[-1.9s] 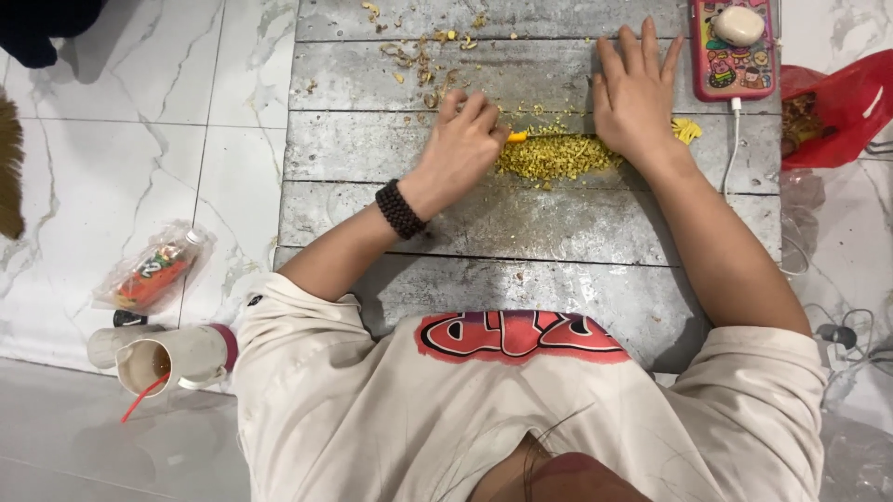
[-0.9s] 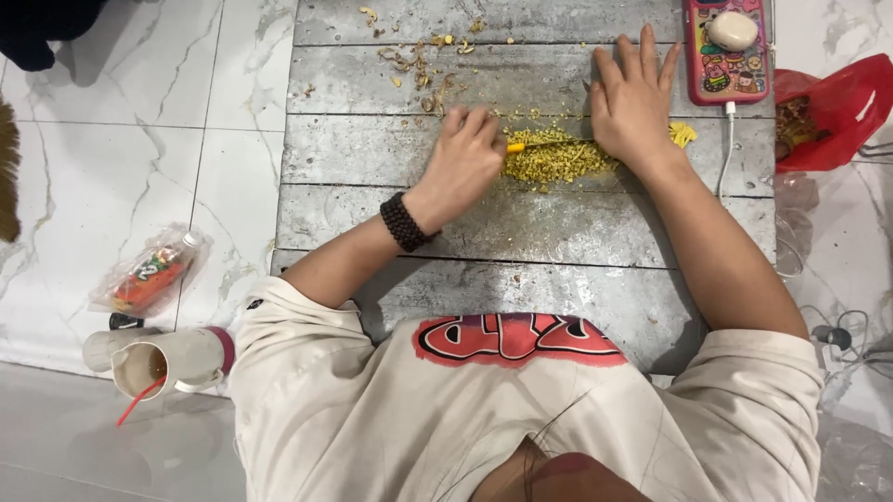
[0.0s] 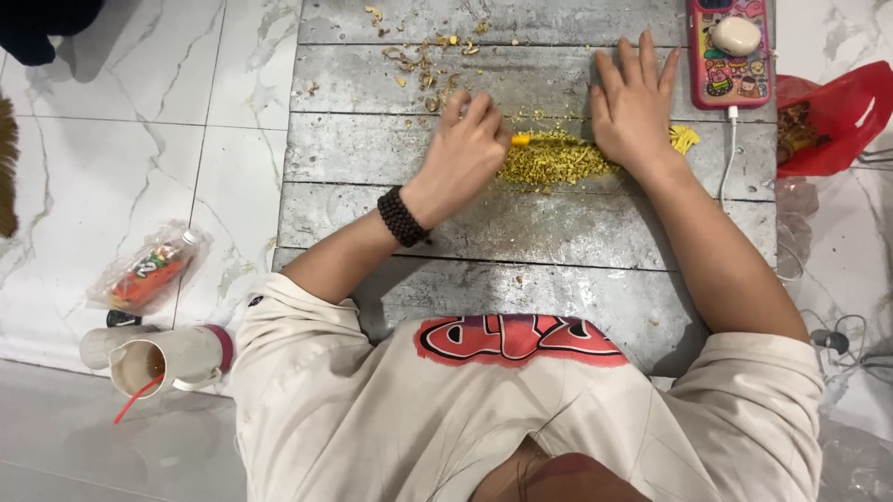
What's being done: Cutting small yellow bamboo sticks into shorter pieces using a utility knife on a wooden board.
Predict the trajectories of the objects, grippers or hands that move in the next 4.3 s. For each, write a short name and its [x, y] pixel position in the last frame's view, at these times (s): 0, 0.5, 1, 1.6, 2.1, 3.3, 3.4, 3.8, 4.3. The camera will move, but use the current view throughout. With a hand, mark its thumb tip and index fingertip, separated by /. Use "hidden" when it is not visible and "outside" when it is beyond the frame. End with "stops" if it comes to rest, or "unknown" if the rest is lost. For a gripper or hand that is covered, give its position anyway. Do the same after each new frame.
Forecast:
yellow-handled knife: [536, 139] [537, 137] [535, 136] [535, 129] [538, 126] [542, 100] [539, 109] [541, 138] [535, 139]
left hand: [491, 141]/[493, 129] [497, 138]/[494, 127] [497, 137]/[490, 124] [494, 125]/[498, 109] [497, 122]/[501, 109] [514, 85]/[521, 72] [509, 103]/[512, 92] [502, 136]/[501, 128] [490, 143]/[486, 131]
right hand: [592, 87]/[601, 49] [598, 87]/[605, 44] [595, 85]/[603, 46] [595, 85]/[605, 43] [596, 83]/[606, 46] [605, 77]/[619, 46] [606, 82]/[616, 45] [599, 81]/[610, 40] [598, 81]/[609, 40]

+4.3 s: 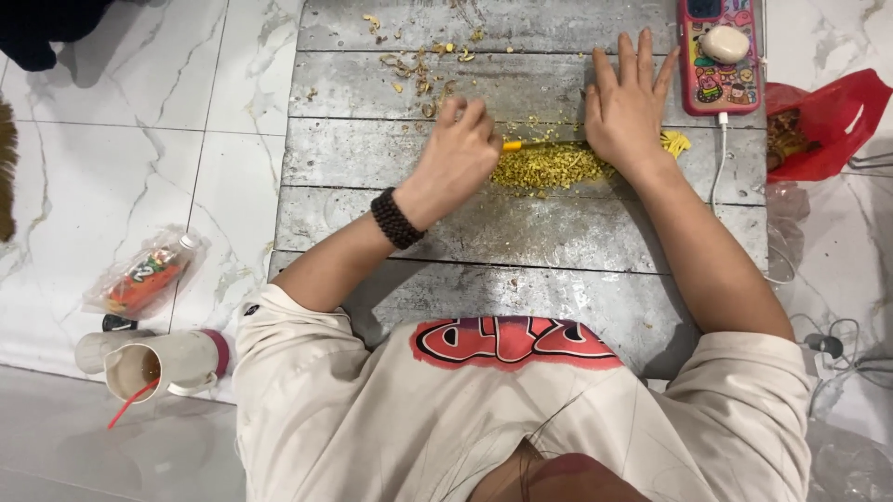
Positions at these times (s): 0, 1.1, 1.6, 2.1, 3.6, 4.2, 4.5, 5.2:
left hand: [484, 147]/[481, 135] [482, 140]/[480, 131] [488, 140]/[489, 129] [489, 136]/[493, 124] [481, 139]/[489, 131] [480, 135]/[490, 128] [478, 125]/[491, 116] [481, 124]/[492, 117]

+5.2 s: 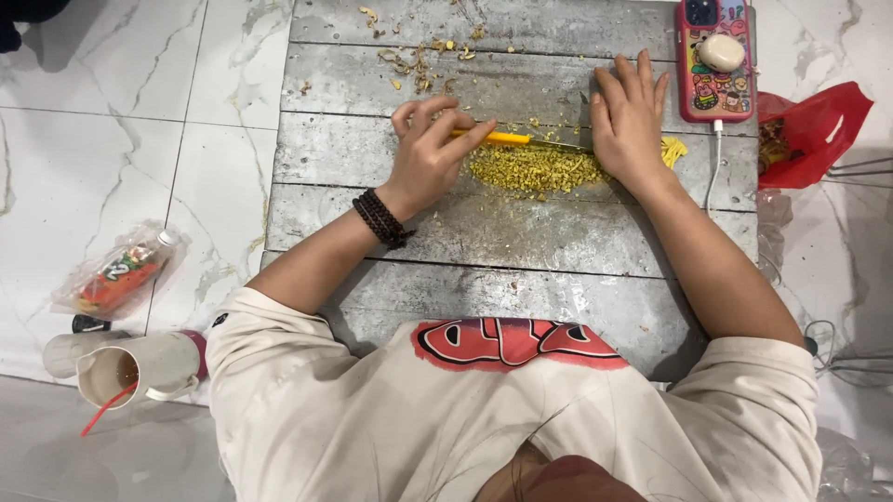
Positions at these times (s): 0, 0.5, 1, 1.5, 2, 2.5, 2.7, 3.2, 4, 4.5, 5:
yellow-handled knife: [533, 141] [534, 141] [535, 140] [532, 137] [531, 135] [526, 137] [530, 133] [525, 138] [530, 132] [532, 129] [534, 108]
left hand: [480, 131]/[492, 125] [478, 130]/[493, 123] [480, 129]/[492, 127] [482, 124]/[493, 119] [485, 122]/[494, 115] [477, 130]/[487, 120] [482, 120]/[491, 114] [477, 133]/[486, 119] [481, 122]/[491, 115] [492, 119]/[494, 109] [493, 91]/[504, 79]

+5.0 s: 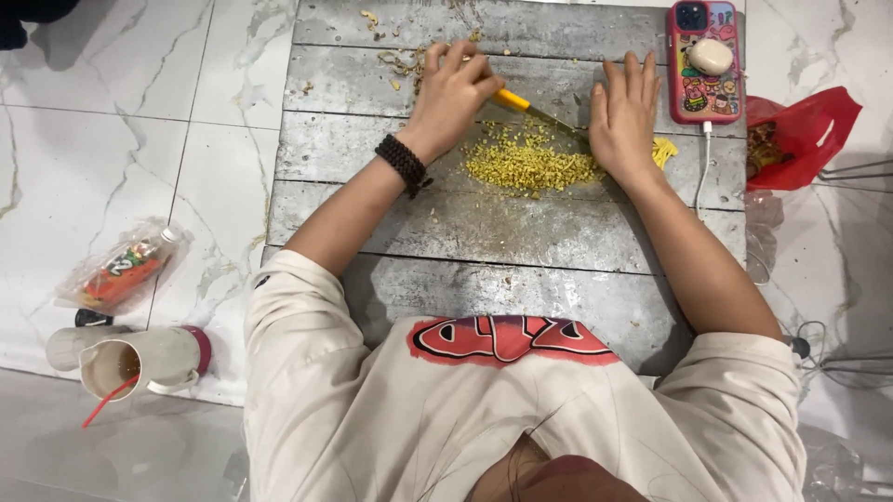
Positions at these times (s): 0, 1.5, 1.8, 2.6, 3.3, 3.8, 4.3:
yellow-handled knife: [533, 109] [505, 136] [495, 148] [504, 169] [518, 159] stops
left hand: [493, 92]/[503, 81] [463, 133]/[457, 115] [450, 148]/[463, 128] [460, 160]/[471, 142] [479, 147]/[483, 134] [480, 147]/[483, 135] [472, 154]/[481, 141]
right hand: [597, 86]/[608, 61] [578, 103]/[585, 66] [579, 102]/[581, 73] [579, 103]/[577, 81] [571, 118]/[571, 82] [564, 122]/[566, 89] [560, 124]/[562, 87]

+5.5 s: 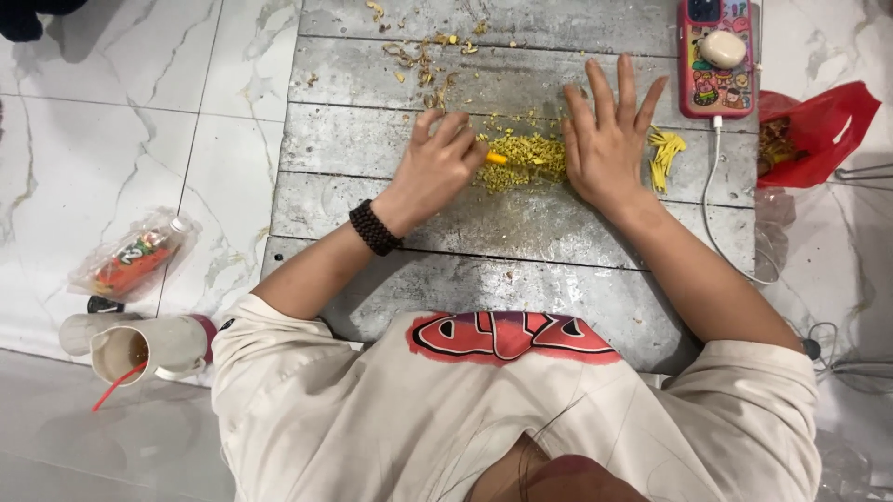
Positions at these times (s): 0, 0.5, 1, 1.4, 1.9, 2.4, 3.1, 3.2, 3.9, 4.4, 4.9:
left hand: [474, 153]/[476, 145] [475, 145]/[481, 134] [485, 139]/[486, 130] [475, 159]/[479, 141] [487, 159]/[482, 144] [489, 151]/[496, 145] [485, 122]/[493, 124] [483, 136]/[489, 129] [487, 132]/[491, 126] [478, 153]/[485, 145] [479, 145]/[482, 148]
right hand: [563, 116]/[566, 79] [565, 114]/[568, 83] [573, 111]/[570, 81] [567, 109]/[567, 76] [571, 111]/[568, 81] [579, 158]/[602, 161] [576, 195]/[582, 194] [583, 191]/[586, 189] [587, 191]/[586, 192] [590, 186]/[591, 185] [588, 181]/[603, 184]

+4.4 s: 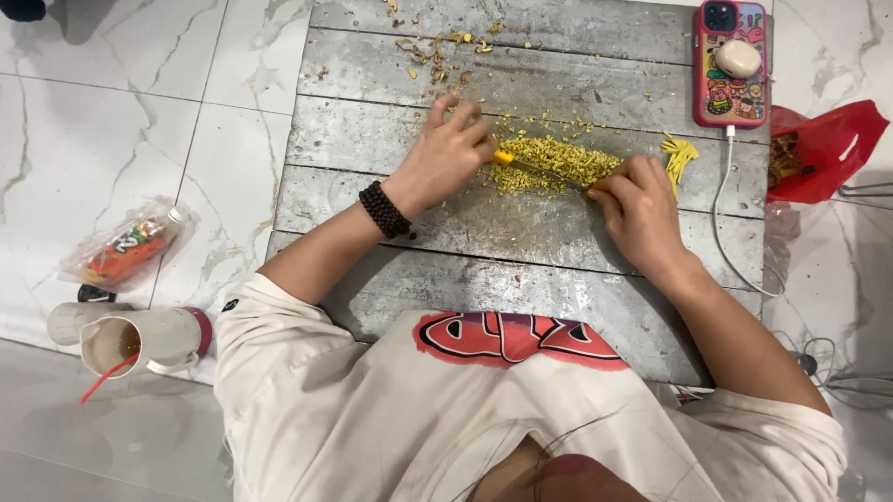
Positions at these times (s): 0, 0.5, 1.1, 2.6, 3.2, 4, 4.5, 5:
left hand: [485, 155]/[492, 147] [488, 147]/[491, 150] [487, 147]/[494, 152] [506, 143]/[510, 141] [503, 145]/[506, 141] [503, 133]/[513, 117] [511, 151]/[527, 134] [510, 146]/[529, 133]
right hand: [595, 192]/[597, 192] [593, 187]/[607, 191] [599, 186]/[613, 187] stops

